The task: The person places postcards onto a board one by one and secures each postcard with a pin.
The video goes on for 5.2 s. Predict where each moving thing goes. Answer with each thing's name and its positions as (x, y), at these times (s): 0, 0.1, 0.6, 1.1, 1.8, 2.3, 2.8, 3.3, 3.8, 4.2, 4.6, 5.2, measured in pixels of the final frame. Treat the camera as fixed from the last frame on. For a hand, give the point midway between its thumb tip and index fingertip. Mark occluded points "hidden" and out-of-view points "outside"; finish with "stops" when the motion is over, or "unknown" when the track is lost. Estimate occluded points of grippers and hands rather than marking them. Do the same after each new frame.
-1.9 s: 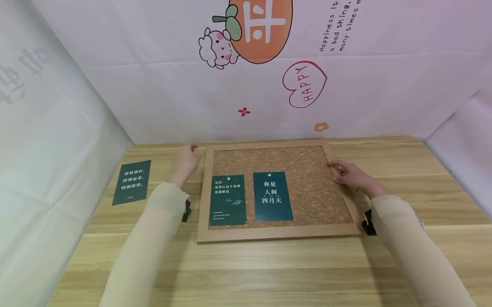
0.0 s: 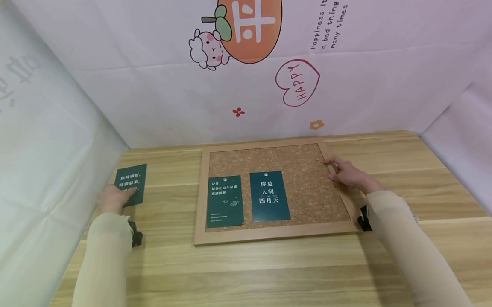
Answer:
dark green postcard with three lines of white text: (129, 185) (129, 185) (129, 185) (129, 186) (133, 179) (138, 173) (146, 165) (160, 159) (176, 154) (191, 154) (210, 158) (240, 164)
left hand: (127, 191) (127, 192) (129, 192) (129, 190) (130, 179) (130, 169) (135, 163) (150, 157) (166, 153) (182, 152) (202, 154) (234, 159)

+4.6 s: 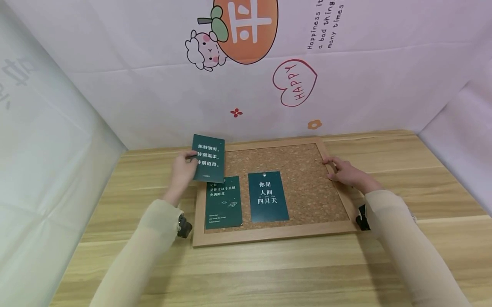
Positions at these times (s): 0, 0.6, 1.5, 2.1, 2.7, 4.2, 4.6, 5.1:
dark green postcard with three lines of white text: (208, 159) (238, 164) (274, 181) (292, 186) (302, 192) (309, 192) stops
left hand: (200, 155) (232, 160) (270, 178) (289, 185) (297, 188) (306, 194) stops

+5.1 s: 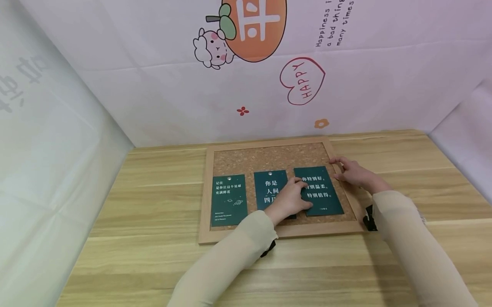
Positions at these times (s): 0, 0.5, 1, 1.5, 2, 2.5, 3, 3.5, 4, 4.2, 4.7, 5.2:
right hand: (336, 168) (336, 168) (336, 168) (336, 168) (336, 168) (336, 168) (341, 167) (354, 172) (361, 181) (363, 183) stops

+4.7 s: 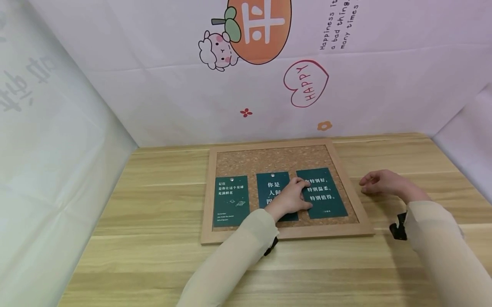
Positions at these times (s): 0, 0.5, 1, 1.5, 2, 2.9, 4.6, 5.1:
small metal pushpin: (363, 189) (362, 188) (361, 187) (357, 184) (352, 176) (330, 167) (312, 172) (312, 172)
right hand: (366, 188) (366, 188) (365, 188) (363, 182) (358, 173) (334, 161) (314, 168) (316, 168)

